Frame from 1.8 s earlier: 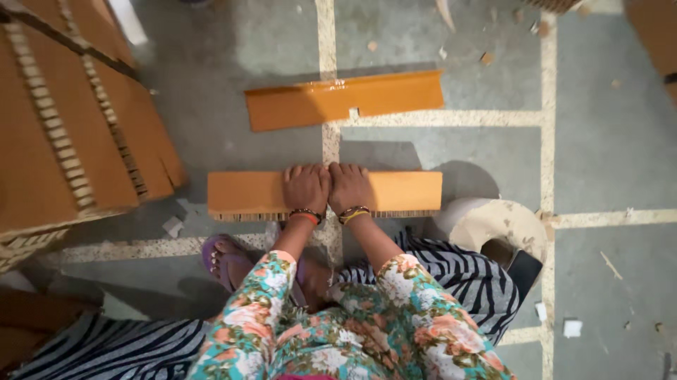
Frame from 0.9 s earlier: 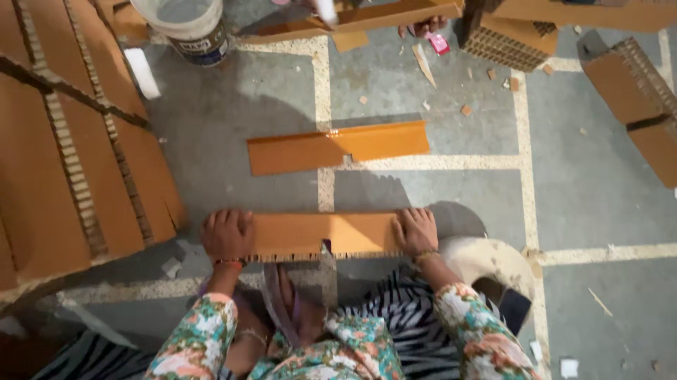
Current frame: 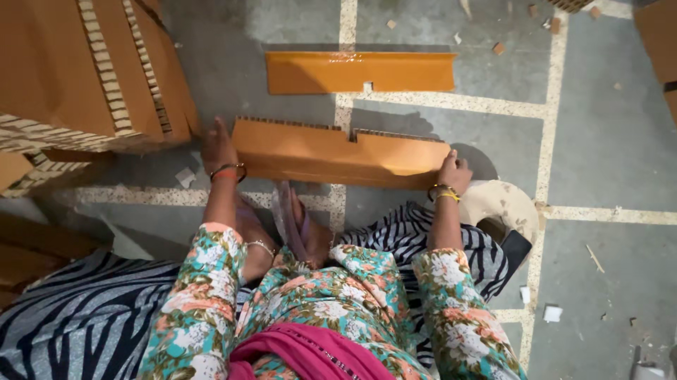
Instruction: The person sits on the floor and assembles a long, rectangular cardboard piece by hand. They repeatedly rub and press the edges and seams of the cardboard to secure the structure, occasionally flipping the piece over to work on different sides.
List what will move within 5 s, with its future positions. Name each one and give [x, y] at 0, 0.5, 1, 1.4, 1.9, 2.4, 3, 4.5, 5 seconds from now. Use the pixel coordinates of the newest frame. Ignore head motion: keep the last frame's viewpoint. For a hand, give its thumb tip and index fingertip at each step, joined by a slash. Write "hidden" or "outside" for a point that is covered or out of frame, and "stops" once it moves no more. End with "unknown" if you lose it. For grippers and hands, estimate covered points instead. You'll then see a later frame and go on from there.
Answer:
long honeycomb cardboard block: [340, 154] [333, 169] [332, 163] [337, 165] [336, 167] [339, 162] [328, 169] [332, 154] [330, 155]
left hand: [219, 118]/[225, 141] [230, 138]/[226, 147] [256, 136]/[246, 126] [344, 151]/[342, 146] [342, 151]/[339, 145] [257, 169]/[222, 146] [237, 130]/[218, 140] [304, 129]/[295, 121] [304, 128]/[298, 120]
right hand: [454, 151]/[452, 163] [443, 164]/[440, 170] [418, 153]/[423, 148] [346, 146]/[348, 145] [345, 145]/[349, 146] [419, 175]/[449, 168] [438, 155]/[442, 157] [299, 136]/[305, 132] [303, 133]/[304, 127]

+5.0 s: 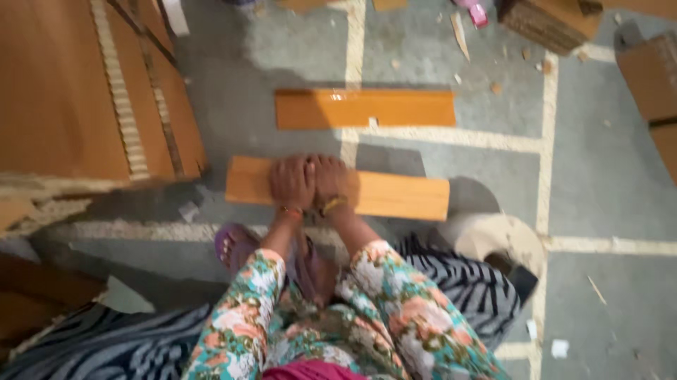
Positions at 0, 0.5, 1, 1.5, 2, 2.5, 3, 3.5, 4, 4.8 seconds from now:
left hand: [312, 164]/[306, 155] [251, 157]/[246, 160] [251, 156]/[244, 160] [254, 160]/[253, 161] [257, 160]/[252, 161] [257, 160]/[254, 159] [258, 157]/[255, 157] [257, 165]/[251, 154] [259, 160]/[254, 156] [253, 160]/[249, 163]
right hand: [310, 166]/[311, 159] [421, 175]/[420, 178] [419, 173]/[421, 177] [284, 156]/[287, 156] [278, 144]/[280, 146] [372, 159]/[374, 157] [378, 159]/[380, 161] [324, 163]/[328, 162] [285, 165]/[289, 158] [424, 164]/[424, 169]

